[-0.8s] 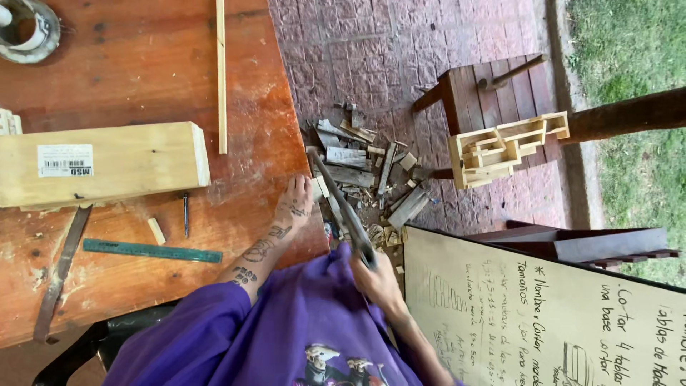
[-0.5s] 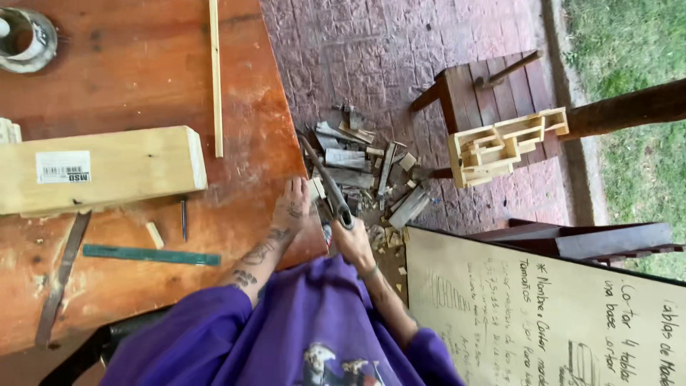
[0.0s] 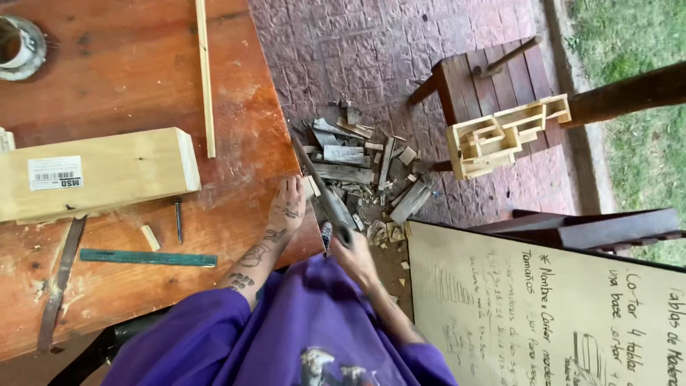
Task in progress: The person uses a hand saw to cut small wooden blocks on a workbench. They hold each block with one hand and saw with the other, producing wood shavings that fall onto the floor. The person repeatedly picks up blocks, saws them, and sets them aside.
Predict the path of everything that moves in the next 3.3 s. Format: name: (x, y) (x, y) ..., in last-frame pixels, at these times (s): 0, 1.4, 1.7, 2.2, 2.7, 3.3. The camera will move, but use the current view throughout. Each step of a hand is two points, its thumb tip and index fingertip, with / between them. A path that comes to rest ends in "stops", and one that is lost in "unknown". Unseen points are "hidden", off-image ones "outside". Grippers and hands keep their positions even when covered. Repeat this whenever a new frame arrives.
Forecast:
metal hacksaw with green blade: (320, 188) (337, 202) (341, 206) (372, 224) (302, 209) (273, 193)
small flat pale wooden block: (305, 188) (310, 193) (309, 185) (305, 192) (254, 211) (229, 222)
left hand: (301, 190)/(295, 182) (306, 204)/(302, 183) (302, 197)/(297, 178) (300, 194)/(298, 174) (260, 225)/(252, 198) (247, 239)/(238, 225)
right hand: (329, 244)/(332, 251) (342, 254)/(346, 262) (349, 264)/(353, 270) (376, 262)/(382, 274) (324, 284)/(330, 278) (288, 278)/(285, 261)

